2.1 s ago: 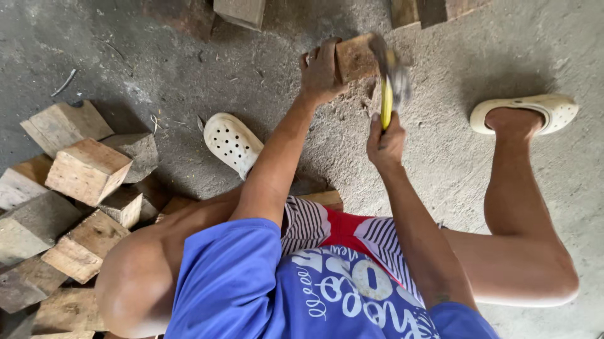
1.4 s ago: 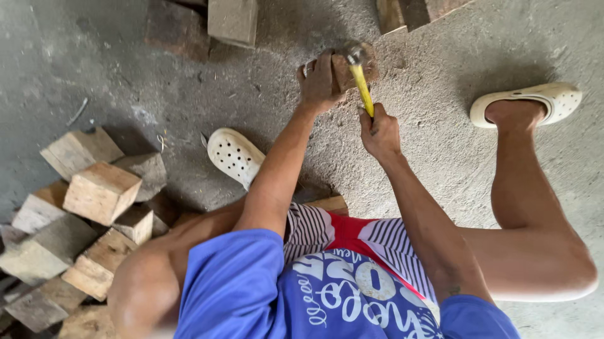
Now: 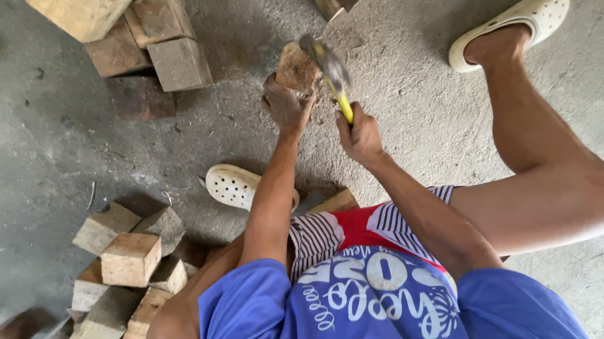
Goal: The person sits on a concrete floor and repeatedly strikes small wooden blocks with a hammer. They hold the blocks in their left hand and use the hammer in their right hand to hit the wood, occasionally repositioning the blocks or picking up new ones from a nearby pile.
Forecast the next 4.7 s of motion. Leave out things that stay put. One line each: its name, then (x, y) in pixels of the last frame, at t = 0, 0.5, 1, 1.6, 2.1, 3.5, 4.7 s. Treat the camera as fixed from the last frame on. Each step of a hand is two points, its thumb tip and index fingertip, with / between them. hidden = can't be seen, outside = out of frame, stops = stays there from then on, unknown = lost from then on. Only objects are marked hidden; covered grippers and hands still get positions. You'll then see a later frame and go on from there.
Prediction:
yellow-handled claw hammer: (341, 96) (329, 93) (335, 90) (327, 87) (327, 82) (323, 88) (335, 91)
reddish-brown wooden block: (297, 68) (302, 78) (302, 79) (296, 80) (297, 72) (290, 69) (296, 73)
left hand: (314, 93)/(274, 74) (324, 111)/(282, 87) (316, 98)/(278, 64) (314, 97)/(274, 65) (313, 89)/(274, 61) (308, 92)/(266, 62) (311, 95)/(270, 65)

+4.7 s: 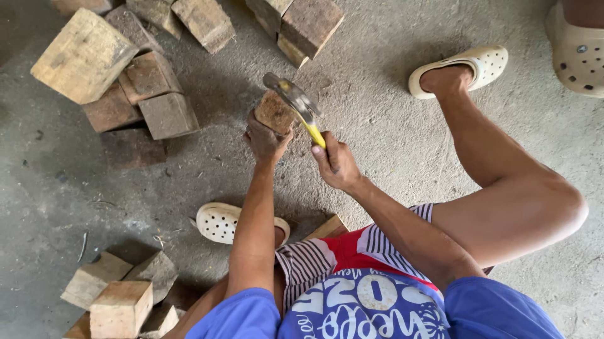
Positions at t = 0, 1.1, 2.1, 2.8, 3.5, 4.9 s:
yellow-handled claw hammer: (311, 126) (384, 96) (310, 131) (310, 126) (439, 166) (301, 128)
right hand: (315, 146)/(318, 149) (383, 115)/(371, 124) (320, 152)/(329, 151) (317, 144)/(325, 149) (377, 161)/(366, 141) (312, 152)/(318, 148)

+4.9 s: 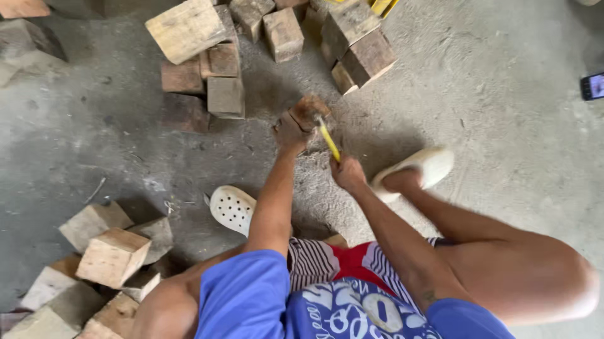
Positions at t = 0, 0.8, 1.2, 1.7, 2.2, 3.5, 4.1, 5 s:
yellow-handled claw hammer: (328, 139) (382, 141) (381, 139) (386, 142) (386, 139) (385, 136) (379, 142) (337, 120)
reddish-brown wooden block: (309, 114) (326, 20) (333, 2) outside outside outside outside hidden
large pale yellow wooden block: (186, 30) (186, 30) (186, 30) (186, 30) (198, 31) (303, 65) (305, 77) (301, 106)
left hand: (316, 132)/(296, 115) (314, 20)/(289, 10) outside (211, 58)/(179, 29) (196, 52)/(156, 30) (297, 98)/(269, 73) (298, 108)/(275, 72) (296, 137)/(276, 103)
right hand: (333, 162)/(337, 161) (361, 147)/(363, 151) (359, 149)/(362, 152) (363, 150)/(365, 151) (365, 151)/(367, 151) (365, 146)/(367, 149) (364, 145)/(364, 152) (333, 138)/(335, 136)

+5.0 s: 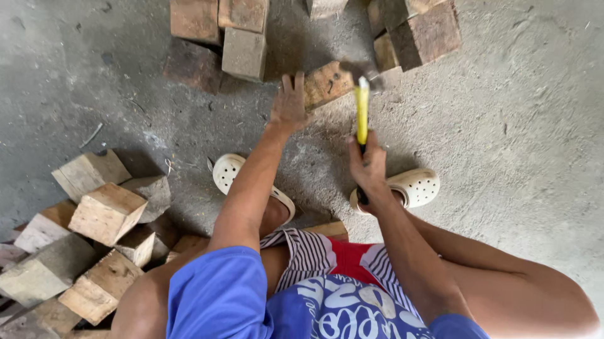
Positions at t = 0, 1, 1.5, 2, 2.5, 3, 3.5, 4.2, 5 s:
yellow-handled claw hammer: (362, 118) (570, 242) (513, 137) (460, 97) (365, 137) (373, 132) (361, 131) (359, 121) (335, 125)
large pale yellow wooden block: (327, 85) (333, 80) (333, 83) (329, 84) (332, 86) (319, 85) (312, 75) (287, 95) (278, 93)
left hand: (312, 118)/(298, 73) (316, 115)/(306, 74) (317, 118)/(306, 74) (314, 118)/(304, 74) (311, 117)/(305, 71) (311, 116)/(289, 70) (309, 102)/(285, 41) (289, 109)/(288, 45) (272, 105)/(269, 41)
right hand: (352, 136)/(356, 135) (417, 144)/(419, 138) (486, 151)/(486, 149) (409, 125)/(411, 123) (347, 154)/(350, 158) (351, 158)/(356, 156) (347, 153)/(349, 156) (348, 143)/(341, 146) (328, 146)/(327, 148)

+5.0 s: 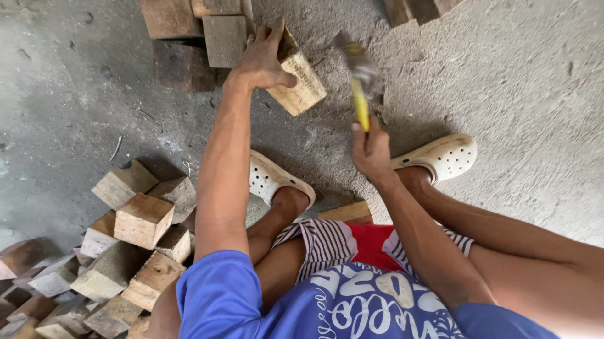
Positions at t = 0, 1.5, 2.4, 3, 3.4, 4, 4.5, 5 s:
yellow-handled claw hammer: (361, 102) (455, 80) (455, 80) (455, 80) (455, 80) (433, 99) (411, 83) (400, 102)
large pale yellow wooden block: (294, 77) (301, 85) (306, 82) (299, 87) (303, 62) (325, 56) (320, 61) (309, 50)
grey weathered wooden block: outside outside outside (365, 62) (361, 56) stops
left hand: (294, 89)/(279, 18) (299, 99)/(286, 31) (303, 96)/(287, 30) (300, 101)/(278, 40) (297, 95)/(298, 20) (321, 82)/(329, 4) (319, 80)/(320, 6) (320, 64)/outside

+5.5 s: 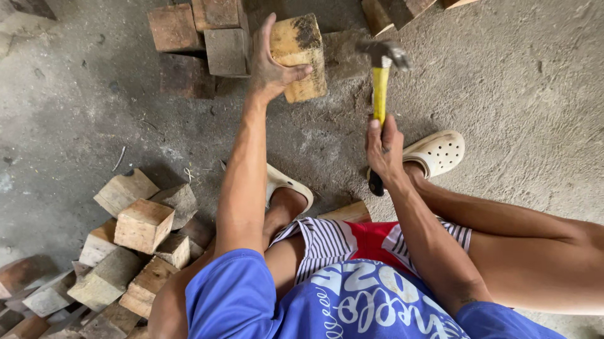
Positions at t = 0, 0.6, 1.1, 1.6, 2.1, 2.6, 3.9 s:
yellow-handled claw hammer: (379, 96) (369, 104) (376, 100) (381, 99) (381, 99) (381, 101) (370, 100)
large pale yellow wooden block: (299, 57) (300, 59) (304, 61) (298, 80) (295, 89) (298, 71) (306, 73)
left hand: (313, 75)/(271, 16) (313, 76)/(277, 17) (310, 80)/(270, 15) (295, 99)/(286, 68) (291, 99)/(275, 87) (311, 114)/(265, 58) (315, 110)/(278, 52)
right hand: (373, 118)/(373, 123) (362, 123)/(366, 129) (368, 118)/(369, 127) (374, 115)/(370, 127) (372, 115)/(369, 128) (370, 121)/(371, 127) (367, 123)/(373, 123)

